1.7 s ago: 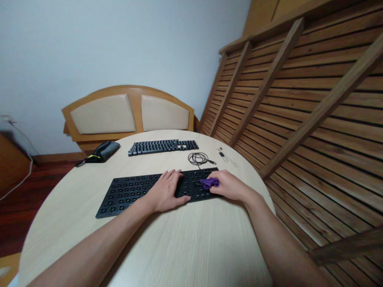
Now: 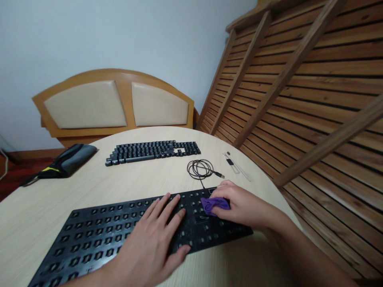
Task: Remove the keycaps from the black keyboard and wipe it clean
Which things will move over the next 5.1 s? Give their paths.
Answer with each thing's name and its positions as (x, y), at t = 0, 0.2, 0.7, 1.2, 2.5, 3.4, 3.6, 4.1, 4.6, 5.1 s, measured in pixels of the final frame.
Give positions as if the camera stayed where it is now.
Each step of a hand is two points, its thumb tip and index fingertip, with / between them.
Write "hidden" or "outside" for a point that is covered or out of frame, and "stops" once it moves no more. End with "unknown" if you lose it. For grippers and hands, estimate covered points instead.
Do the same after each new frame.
purple cleaning cloth: (214, 205) (215, 187) (209, 189) (222, 221) (222, 267) (201, 265) (219, 256) (205, 269) (223, 232) (216, 235)
right hand: (209, 208)/(210, 209) (212, 189)/(207, 187) (207, 191)/(206, 193) (219, 221)/(221, 228) (219, 256)/(219, 261) (208, 271)/(198, 264) (226, 262)/(217, 257) (212, 262)/(199, 256) (219, 227)/(216, 228) (216, 236)/(214, 238)

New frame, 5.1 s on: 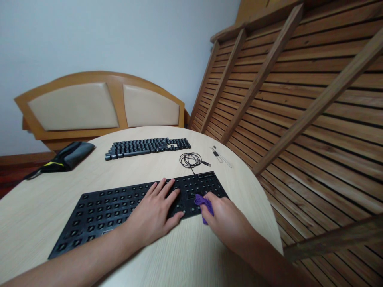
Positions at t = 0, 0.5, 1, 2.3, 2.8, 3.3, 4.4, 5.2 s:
purple cleaning cloth: (204, 205) (216, 202) (215, 202) (201, 207) (218, 210) (215, 188) (198, 177) (218, 201)
right hand: (203, 205)/(203, 208) (212, 198)/(213, 205) (212, 199)/(213, 208) (204, 208)/(198, 206) (220, 210)/(216, 212) (211, 185)/(211, 189) (198, 177)/(201, 183) (215, 201)/(217, 210)

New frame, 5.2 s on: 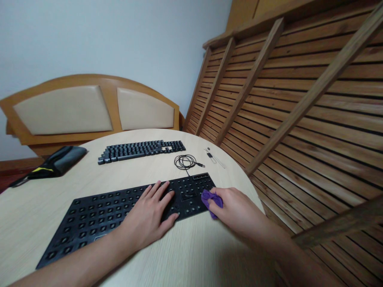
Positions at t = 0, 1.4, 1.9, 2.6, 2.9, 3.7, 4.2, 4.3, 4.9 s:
purple cleaning cloth: (211, 201) (205, 208) (206, 177) (207, 194) (221, 189) (213, 194) (209, 212) (212, 213) (220, 210)
right hand: (208, 200)/(210, 209) (211, 212)/(205, 211) (205, 178)/(203, 177) (207, 194)/(209, 200) (220, 188)/(222, 194) (212, 194)/(212, 198) (214, 215)/(204, 209) (217, 216)/(207, 211) (223, 209)/(216, 205)

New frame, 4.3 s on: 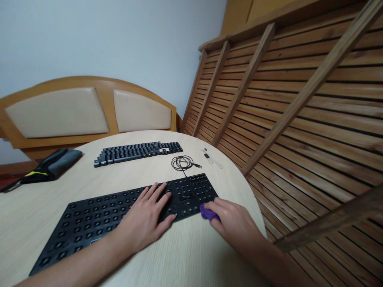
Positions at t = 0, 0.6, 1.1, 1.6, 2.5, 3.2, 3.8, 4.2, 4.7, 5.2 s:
purple cleaning cloth: (209, 213) (217, 209) (224, 183) (214, 181) (227, 199) (226, 211) (218, 182) (208, 179) stops
right hand: (214, 216)/(204, 211) (220, 208)/(213, 205) (223, 184)/(220, 187) (211, 181)/(211, 187) (229, 201)/(222, 198) (230, 208)/(221, 210) (220, 182)/(212, 173) (206, 178)/(201, 176) (206, 181)/(202, 181) (211, 179)/(206, 178)

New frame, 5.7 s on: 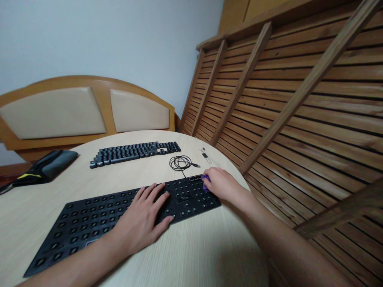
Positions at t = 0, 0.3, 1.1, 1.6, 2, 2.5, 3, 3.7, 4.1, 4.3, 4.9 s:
purple cleaning cloth: (205, 181) (204, 182) (216, 199) (221, 211) (226, 204) (220, 212) (210, 183) (201, 184) (202, 184) (204, 188) (215, 178)
left hand: (171, 216)/(170, 196) (171, 216)/(170, 195) (172, 216)/(170, 196) (172, 217)/(171, 196) (171, 216)/(171, 196) (171, 216)/(170, 196) (171, 217)/(171, 196) (176, 224)/(172, 196) stops
right hand: (205, 179)/(205, 183) (204, 179)/(206, 186) (212, 194)/(216, 204) (219, 208)/(222, 218) (221, 198)/(218, 202) (225, 210)/(220, 215) (208, 178)/(205, 180) (201, 186)/(203, 185) (205, 187)/(203, 189) (206, 190)/(204, 191) (218, 173)/(211, 171)

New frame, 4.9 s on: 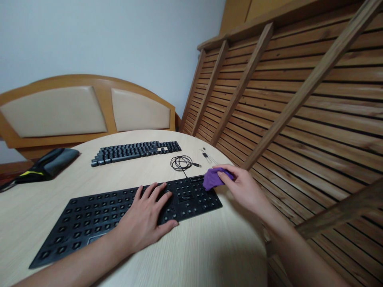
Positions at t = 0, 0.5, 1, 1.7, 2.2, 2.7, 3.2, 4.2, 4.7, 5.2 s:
purple cleaning cloth: (215, 177) (207, 190) (208, 190) (209, 189) (227, 184) (208, 185) (202, 181) (193, 180) (193, 184) (197, 183)
right hand: (219, 172)/(211, 170) (218, 185)/(209, 174) (210, 192)/(211, 195) (207, 184)/(208, 189) (221, 166)/(225, 167) (204, 184)/(200, 183) (209, 184)/(202, 186) (196, 180)/(193, 182) (199, 184)/(193, 185) (201, 182)/(196, 183)

